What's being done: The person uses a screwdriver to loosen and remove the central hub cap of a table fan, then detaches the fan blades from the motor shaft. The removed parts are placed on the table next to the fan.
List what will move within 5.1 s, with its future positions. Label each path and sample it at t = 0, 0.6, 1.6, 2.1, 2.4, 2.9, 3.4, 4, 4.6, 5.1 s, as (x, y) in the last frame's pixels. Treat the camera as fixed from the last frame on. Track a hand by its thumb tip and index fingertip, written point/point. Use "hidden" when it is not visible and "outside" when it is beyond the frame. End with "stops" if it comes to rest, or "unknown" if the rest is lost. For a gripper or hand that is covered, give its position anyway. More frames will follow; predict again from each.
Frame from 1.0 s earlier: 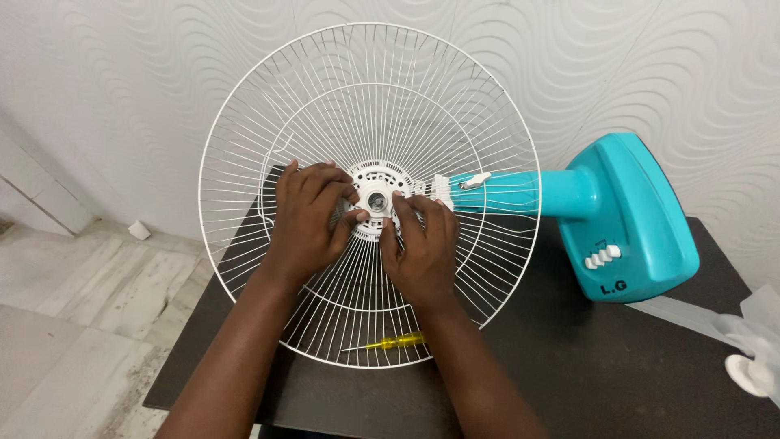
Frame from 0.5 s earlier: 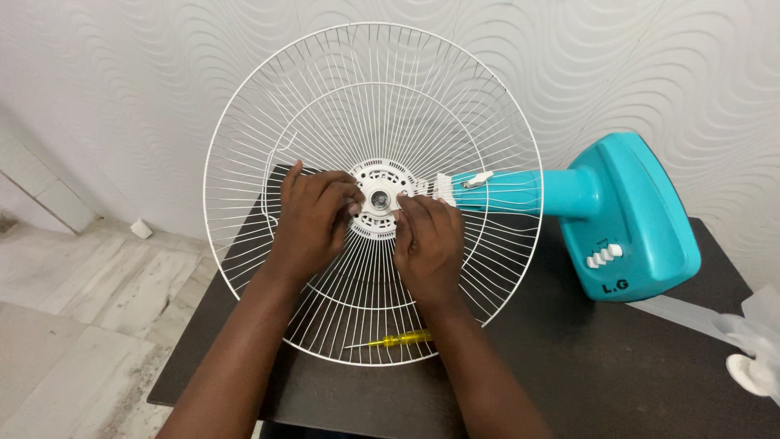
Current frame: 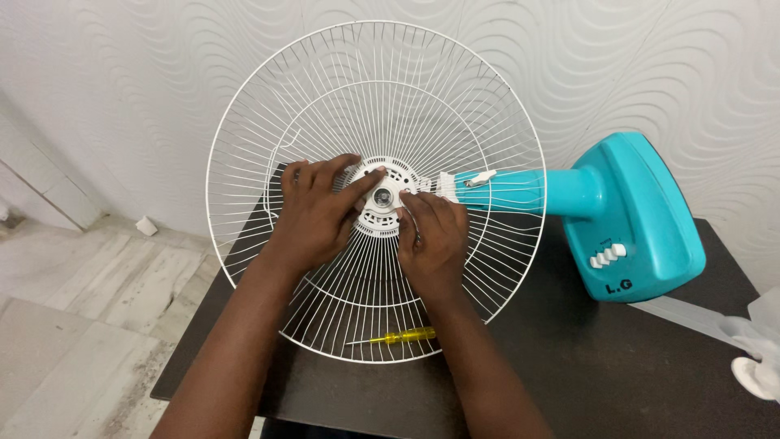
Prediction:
left hand: (364, 202)/(383, 176) (371, 212)/(370, 179) (358, 207)/(360, 199) (362, 205)/(375, 173) (363, 205)/(376, 174) (373, 218)/(358, 206) (377, 218)/(370, 175) (380, 219)/(366, 175) (382, 224)/(366, 188) (382, 221)/(370, 174)

